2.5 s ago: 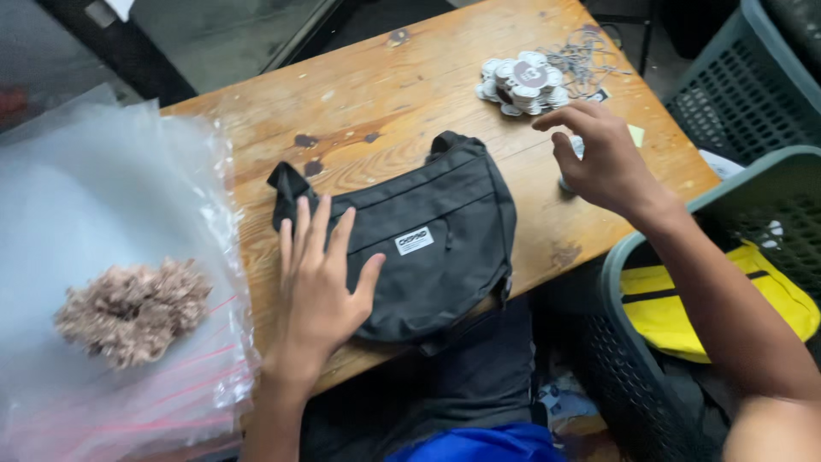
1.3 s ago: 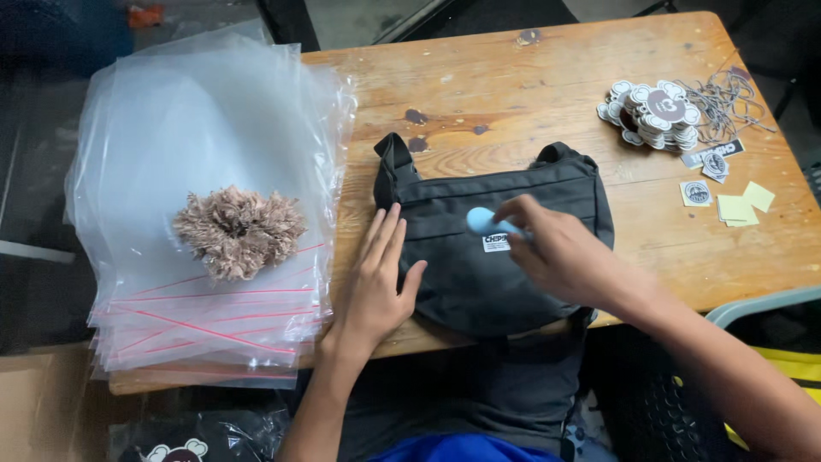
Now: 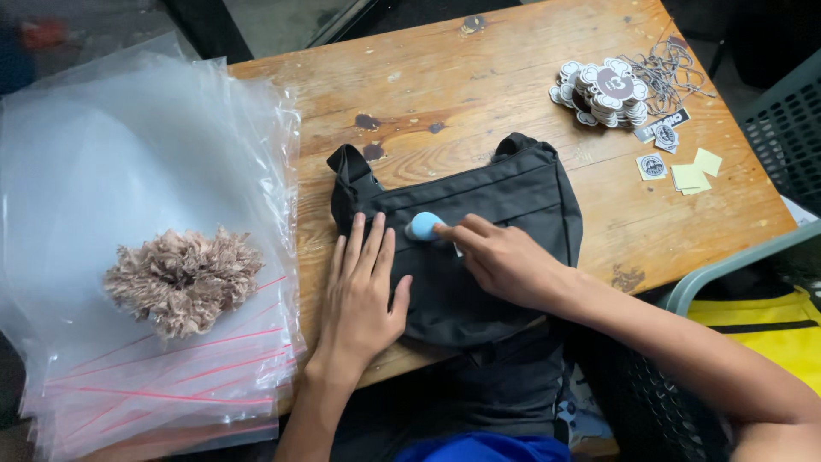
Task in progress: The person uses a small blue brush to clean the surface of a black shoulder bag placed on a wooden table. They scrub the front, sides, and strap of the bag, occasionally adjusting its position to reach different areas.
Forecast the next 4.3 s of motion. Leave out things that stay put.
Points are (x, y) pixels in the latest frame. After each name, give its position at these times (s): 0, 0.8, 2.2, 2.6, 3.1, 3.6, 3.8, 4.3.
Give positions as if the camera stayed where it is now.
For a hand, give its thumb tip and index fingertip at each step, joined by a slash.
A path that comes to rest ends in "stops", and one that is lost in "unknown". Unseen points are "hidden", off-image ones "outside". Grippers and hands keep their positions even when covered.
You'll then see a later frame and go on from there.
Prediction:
small blue brush: (431, 228) (492, 165) (517, 179) (466, 203) (546, 175) (403, 259) (487, 220) (547, 187)
left hand: (411, 287)/(394, 238) (380, 218)/(379, 208) (383, 224)/(385, 210) (387, 226)/(388, 209) (386, 237)/(388, 204) (402, 286)/(382, 241) (400, 285)/(383, 240) (392, 270)/(388, 244)
right hand: (466, 256)/(442, 243) (505, 190)/(507, 180) (532, 216)/(523, 203) (489, 230)/(478, 220) (561, 204)/(554, 183) (435, 292)/(424, 282) (513, 250)/(502, 238) (554, 216)/(563, 200)

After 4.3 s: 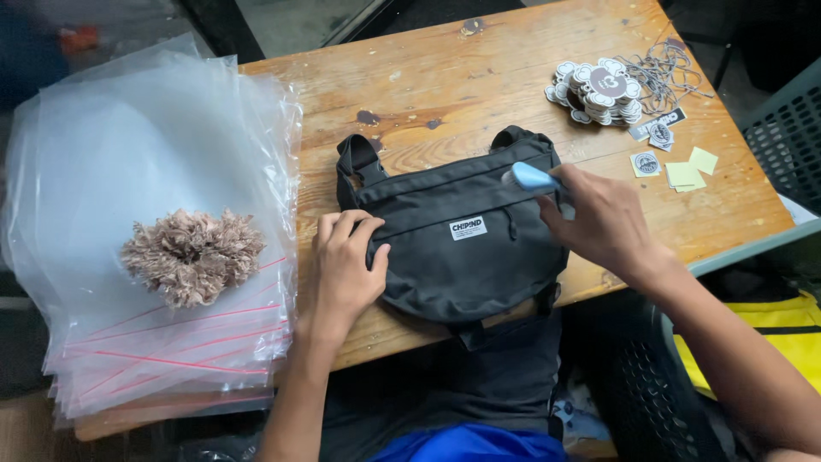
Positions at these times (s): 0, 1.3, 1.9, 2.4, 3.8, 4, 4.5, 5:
small blue brush: (538, 180) (409, 230) (572, 177) (397, 253) (436, 257) (403, 262) (462, 253) (589, 212)
left hand: (387, 255)/(384, 231) (379, 231)/(375, 239) (377, 233)/(377, 238) (375, 236)/(374, 237) (391, 280)/(377, 234) (380, 282)/(378, 231) stops
right hand: (544, 207)/(552, 192) (443, 246)/(426, 239) (589, 209)/(593, 194) (421, 267)/(416, 264) (460, 273)/(444, 259) (426, 274)/(413, 265) (487, 274)/(478, 262) (611, 260)/(596, 238)

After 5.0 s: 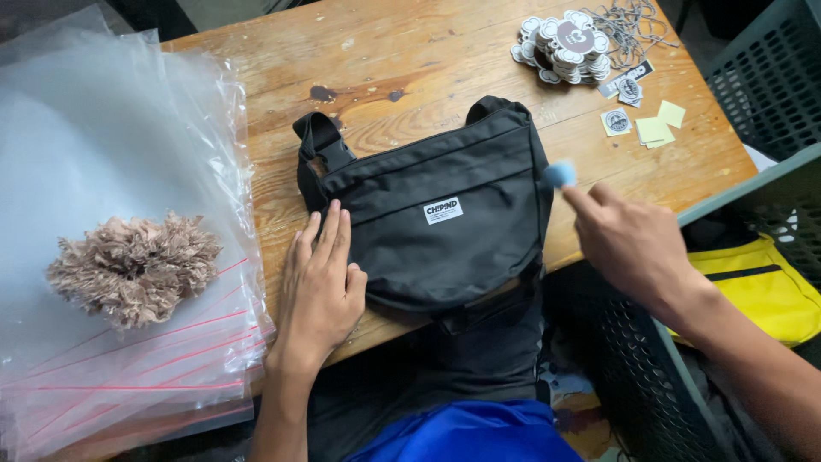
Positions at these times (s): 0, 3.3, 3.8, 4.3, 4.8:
small blue brush: (562, 177) (458, 180) (456, 181) (463, 179) (394, 244)
right hand: (587, 225)/(570, 203) (482, 203)/(470, 182) (482, 205)/(470, 182) (485, 202)/(474, 180) (425, 260)/(401, 244)

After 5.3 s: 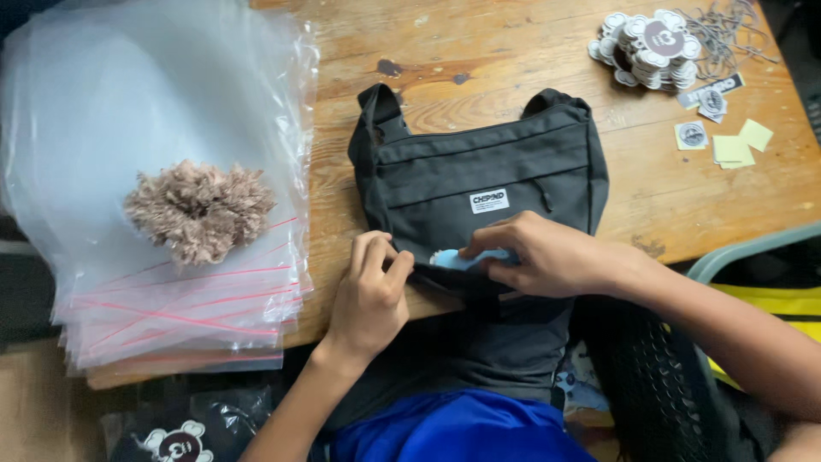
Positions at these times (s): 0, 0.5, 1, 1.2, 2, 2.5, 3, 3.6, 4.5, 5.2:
black shoulder bag: (488, 204) (494, 204) (494, 205) (495, 203) (480, 204) (492, 221) stops
small blue brush: (463, 259) (573, 214) (595, 206) (616, 141) (421, 262) (467, 232) (478, 268) (479, 254) (419, 172) (601, 141)
left hand: (411, 271)/(402, 282) (442, 298)/(449, 267) (445, 300)/(445, 299) (451, 301)/(448, 294) (396, 277)/(395, 289) (404, 290)/(400, 279) (410, 288)/(401, 289) (448, 298)/(441, 274) (439, 252)/(415, 192) (448, 253)/(433, 200)
right hand: (487, 272)/(470, 270) (602, 245)/(581, 227) (628, 228)/(613, 213) (632, 180)/(624, 166) (443, 271)/(433, 268) (494, 251)/(475, 238) (515, 281)/(501, 276) (508, 279)/(488, 259) (450, 206)/(434, 187) (613, 182)/(604, 162)

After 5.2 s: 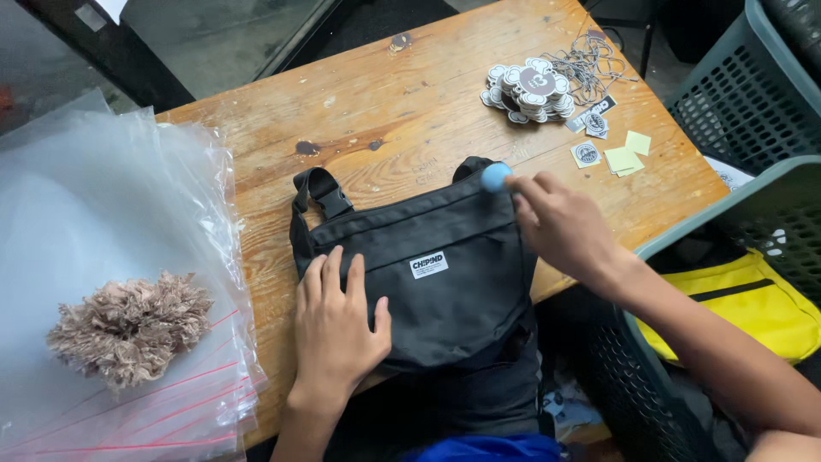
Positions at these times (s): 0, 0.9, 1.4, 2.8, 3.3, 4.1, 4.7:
black shoulder bag: (425, 269) (424, 266) (423, 270) (409, 270) (402, 258) (398, 251) (395, 260)
small blue brush: (500, 180) (493, 215) (440, 179) (495, 312) (465, 237) (502, 255) (484, 284)
left hand: (388, 310)/(362, 264) (413, 298)/(396, 253) (377, 288)/(370, 263) (392, 369)/(388, 350) (356, 330)/(353, 335) (354, 317)/(333, 309) (369, 336)/(354, 337)
right hand: (520, 213)/(507, 197) (518, 236)/(508, 229) (461, 202)/(448, 189) (496, 346)/(508, 319) (476, 265)/(489, 260) (497, 266)/(515, 263) (506, 283)/(490, 274)

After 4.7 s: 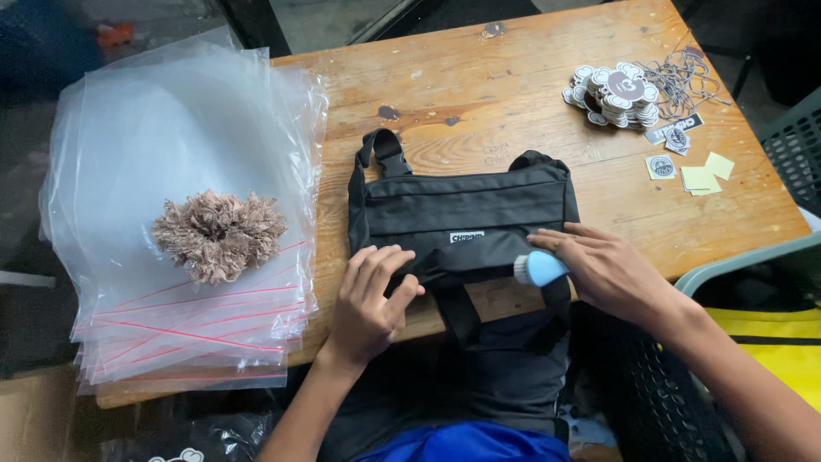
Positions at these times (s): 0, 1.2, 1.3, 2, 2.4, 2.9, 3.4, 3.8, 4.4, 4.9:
black shoulder bag: (464, 226) (459, 233) (460, 235) (468, 239) (475, 244) (468, 246) (466, 252) (473, 246) stops
small blue brush: (543, 268) (546, 260) (581, 248) (552, 262) (513, 218) (382, 284) (442, 245) (497, 241) (504, 205) (575, 186)
left hand: (429, 288)/(414, 287) (403, 275)/(399, 286) (403, 278)/(399, 287) (480, 336)/(450, 323) (444, 322)/(451, 315) (356, 270)/(380, 234) (402, 272)/(398, 232) (424, 283)/(422, 243) (447, 274)/(438, 231) (451, 274)/(445, 233)
right hand: (566, 271)/(551, 260) (577, 292)/(564, 279) (605, 280)/(600, 275) (577, 284)/(570, 276) (539, 250)/(526, 226) (418, 302)/(406, 295) (467, 270)/(450, 257) (529, 277)/(506, 248) (535, 238)/(519, 223) (598, 220)/(585, 194)

